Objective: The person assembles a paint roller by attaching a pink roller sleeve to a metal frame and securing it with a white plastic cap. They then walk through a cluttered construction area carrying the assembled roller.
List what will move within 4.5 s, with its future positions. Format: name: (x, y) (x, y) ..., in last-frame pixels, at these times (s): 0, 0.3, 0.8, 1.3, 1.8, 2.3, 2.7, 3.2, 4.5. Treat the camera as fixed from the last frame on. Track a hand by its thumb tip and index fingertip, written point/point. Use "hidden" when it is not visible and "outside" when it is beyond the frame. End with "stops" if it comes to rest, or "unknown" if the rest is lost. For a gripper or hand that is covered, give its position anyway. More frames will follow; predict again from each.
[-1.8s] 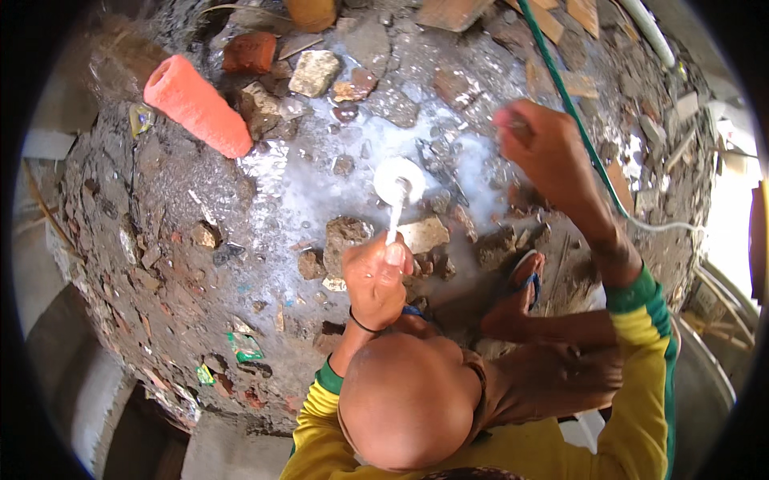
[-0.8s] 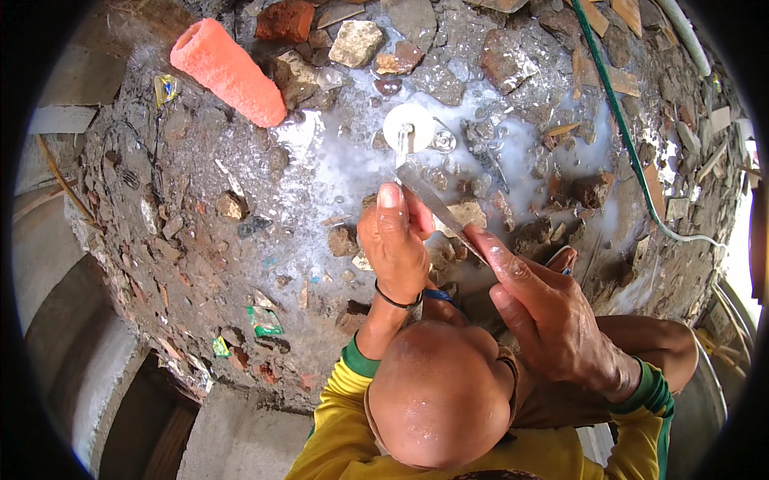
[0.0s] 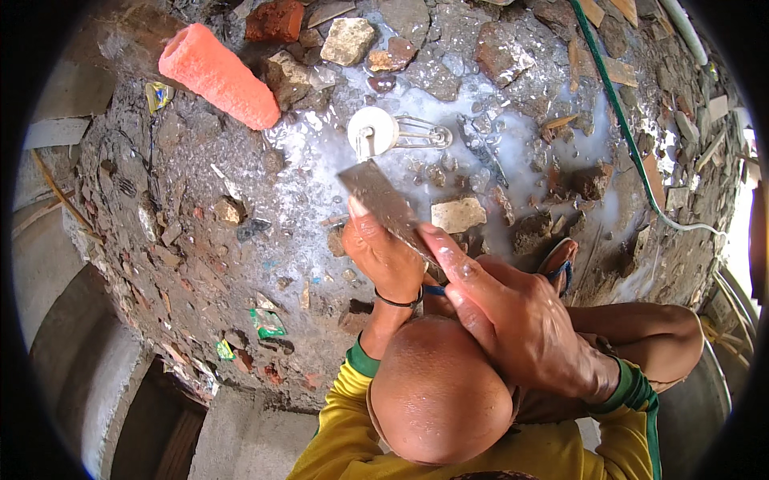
metal paint roller frame with white caps: (373, 134) (362, 136) (377, 135) (354, 140) (398, 137) (468, 159) (458, 150) (465, 98) (418, 147)
putty knife with wooden handle: (394, 216) (401, 218) (395, 214) (490, 139) (412, 74) (549, 104) (543, 134) (562, 136) (404, 110)
left hand: (356, 203)/(395, 207) (336, 201)/(375, 208) (400, 206)/(389, 207) (326, 200)/(378, 226) (366, 185)/(419, 207) (453, 174)/(481, 185) (432, 172)/(465, 172) (456, 125)/(494, 114) (415, 207)/(417, 192)
right hand: (461, 299)/(440, 233) (471, 300)/(448, 240) (469, 300)/(448, 236) (497, 243)/(475, 233) (413, 161)/(419, 142) (496, 178)/(510, 173) (460, 225)/(492, 199) (467, 186)/(506, 177) (427, 193)/(437, 174)

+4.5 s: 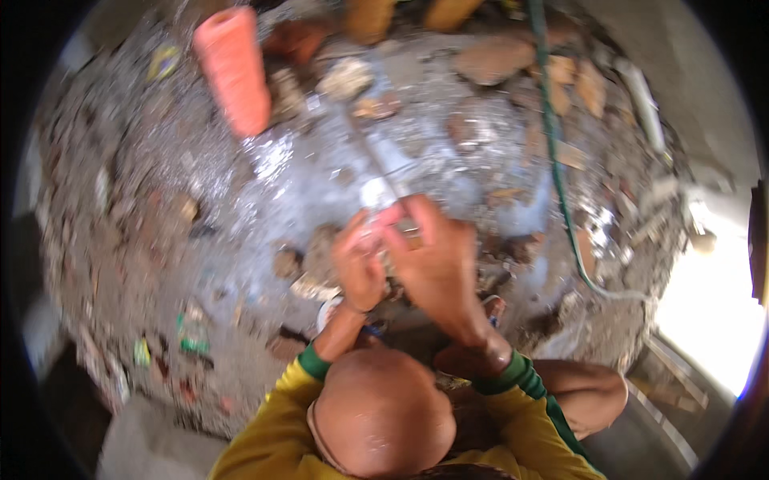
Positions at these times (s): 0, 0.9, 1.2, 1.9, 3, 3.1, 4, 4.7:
metal paint roller frame with white caps: (379, 198) (379, 202) (354, 185) (334, 97) (217, 39) outside outside outside
putty knife with wooden handle: (379, 162) (515, 147) (501, 141) (426, 125) outside outside hidden outside
left hand: (367, 250)/(369, 238) (361, 233)/(367, 230) (333, 212)/(342, 203) (307, 83)/(328, 68) outside outside outside outside
right hand: (383, 234)/(394, 220) (484, 132)/(506, 121) (460, 181)/(457, 178) (406, 165)/(394, 168) outside outside unknown

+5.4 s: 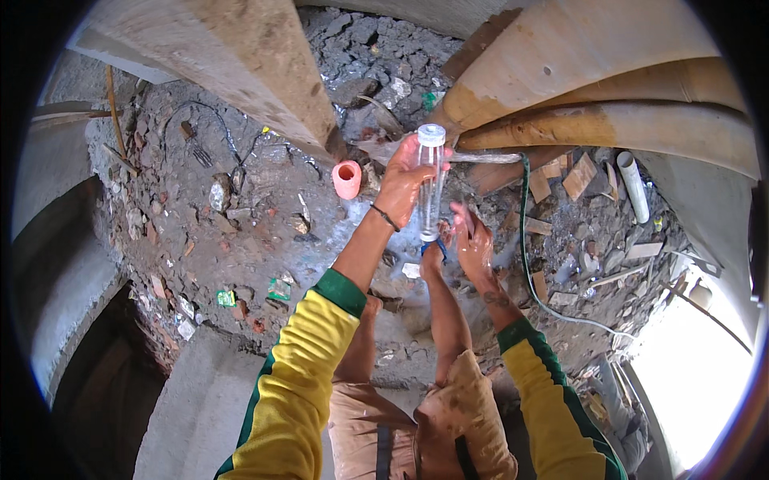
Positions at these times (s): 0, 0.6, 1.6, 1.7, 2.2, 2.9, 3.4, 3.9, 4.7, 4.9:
metal paint roller frame with white caps: (430, 180) (437, 182) (438, 154) (434, 158) (438, 183) (426, 158) (412, 176) (425, 169) (436, 171) (426, 156)
putty knife with wooden handle: hidden hidden (447, 166) (446, 175) (443, 176) (439, 177) (487, 165) (456, 163) (471, 160) (465, 147)
left hand: (436, 165)/(436, 138) (455, 193)/(446, 183) (447, 177)/(441, 151) (439, 180)/(437, 153) (457, 196)/(443, 189) (431, 179)/(429, 159) (426, 182)/(419, 173) (437, 180)/(427, 159) (448, 176)/(440, 162) (432, 160)/(429, 155)
right hand: (459, 221)/(455, 207) (481, 202)/(482, 187) (466, 178)/(458, 158) (465, 181)/(457, 163) (475, 180)/(470, 169) (463, 191)/(448, 168) (468, 181)/(464, 174) (456, 174)/(462, 171) (461, 172)/(464, 163) (453, 155)/(454, 144)

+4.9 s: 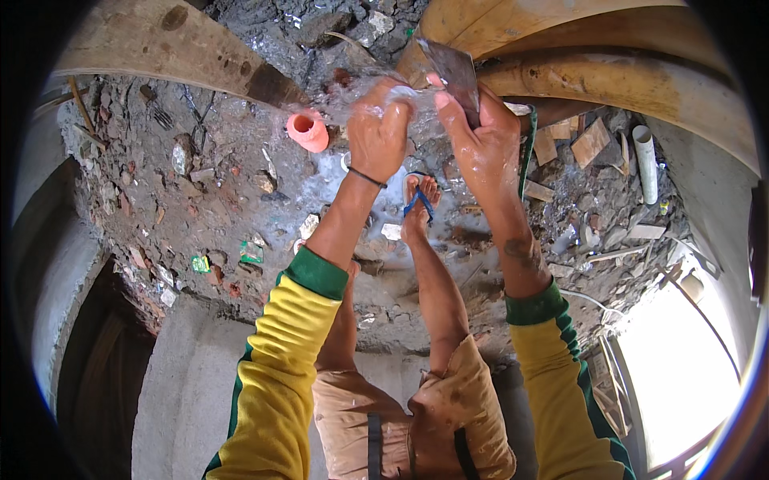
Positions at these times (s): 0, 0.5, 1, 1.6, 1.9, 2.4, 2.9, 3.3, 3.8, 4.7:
metal paint roller frame with white caps: (402, 98) (406, 127) (407, 122) (402, 148) (403, 160) (395, 152) (404, 150) (406, 150) (402, 133) (398, 111)
putty knife with wooden handle: (459, 86) (452, 90) (443, 126) (475, 133) (471, 128) (461, 119) (452, 144) (450, 146) (446, 128) (434, 108)
left hand: (410, 103)/(407, 97) (372, 54)/(425, 70) (383, 91)/(404, 128) (377, 133)/(382, 150) (379, 127)/(397, 151) (388, 132)/(388, 127) (376, 123)/(391, 135) (378, 126)/(392, 136) (373, 111)/(386, 119) (384, 99)/(394, 106)
right hand: (441, 97)/(442, 82) (397, 135)/(424, 97) (437, 138)/(448, 121) (462, 145)/(473, 143) (467, 151)/(469, 139) (443, 137)/(470, 114) (434, 154)/(448, 155) (433, 156)/(447, 159) (433, 134)/(448, 140) (420, 106)/(425, 99)

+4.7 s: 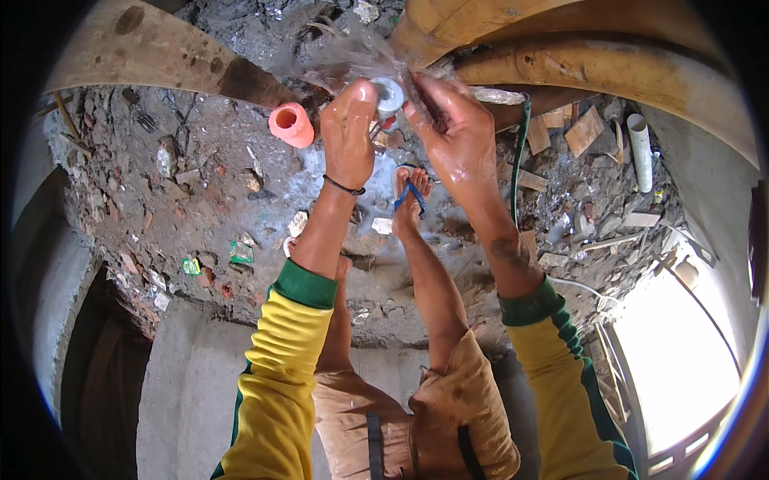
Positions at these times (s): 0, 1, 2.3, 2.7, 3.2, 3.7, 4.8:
metal paint roller frame with white caps: (383, 102) (388, 100) (394, 74) (407, 124) (395, 127) (389, 97) (390, 130)
putty knife with wooden handle: (423, 98) (449, 75) (405, 121) (414, 96) (442, 97) (394, 136) (433, 125)
left hand: (368, 90)/(379, 97) (383, 16)/(396, 56) (411, 111)/(411, 92) (396, 111)/(399, 101) (380, 117)/(386, 101) (361, 123)/(368, 113) (409, 119)/(405, 110)
right hand: (407, 96)/(412, 88) (395, 85)/(412, 61) (424, 104)/(411, 86) (419, 110)/(422, 82) (419, 112)/(418, 103) (398, 115)/(388, 106) (406, 137)/(409, 99)

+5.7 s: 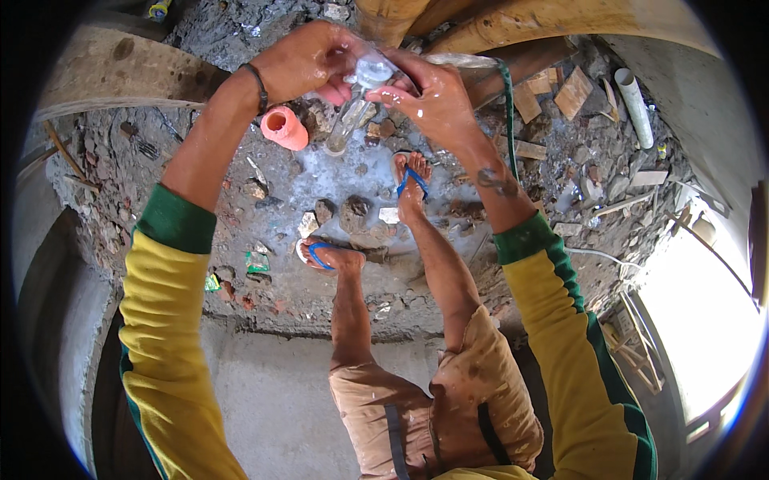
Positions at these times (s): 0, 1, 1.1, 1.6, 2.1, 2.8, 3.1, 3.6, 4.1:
metal paint roller frame with white caps: (359, 102) (376, 102) (384, 106) (365, 102) (392, 111) (419, 156) (418, 193) (401, 276) (407, 308)
putty knife with wooden handle: (404, 82) (433, 70) (443, 72) (419, 60) (445, 68) (477, 136) (478, 163) (504, 201) (516, 249)
left hand: (362, 60)/(362, 65) (365, 62)/(386, 55) (374, 69)/(395, 61) (392, 69)/(401, 54) (396, 58)/(396, 43) (376, 275)/(378, 218) (361, 318)/(357, 258) (323, 419)/(311, 367) (332, 403)/(301, 362)
right hand: (375, 92)/(378, 56) (383, 84)/(398, 58) (394, 86)/(408, 60) (397, 81)/(412, 53) (407, 61)/(412, 57) (488, 50)/(473, 56) (503, 41)/(484, 54) (534, 61)/(523, 90) (572, 90)/(565, 114)

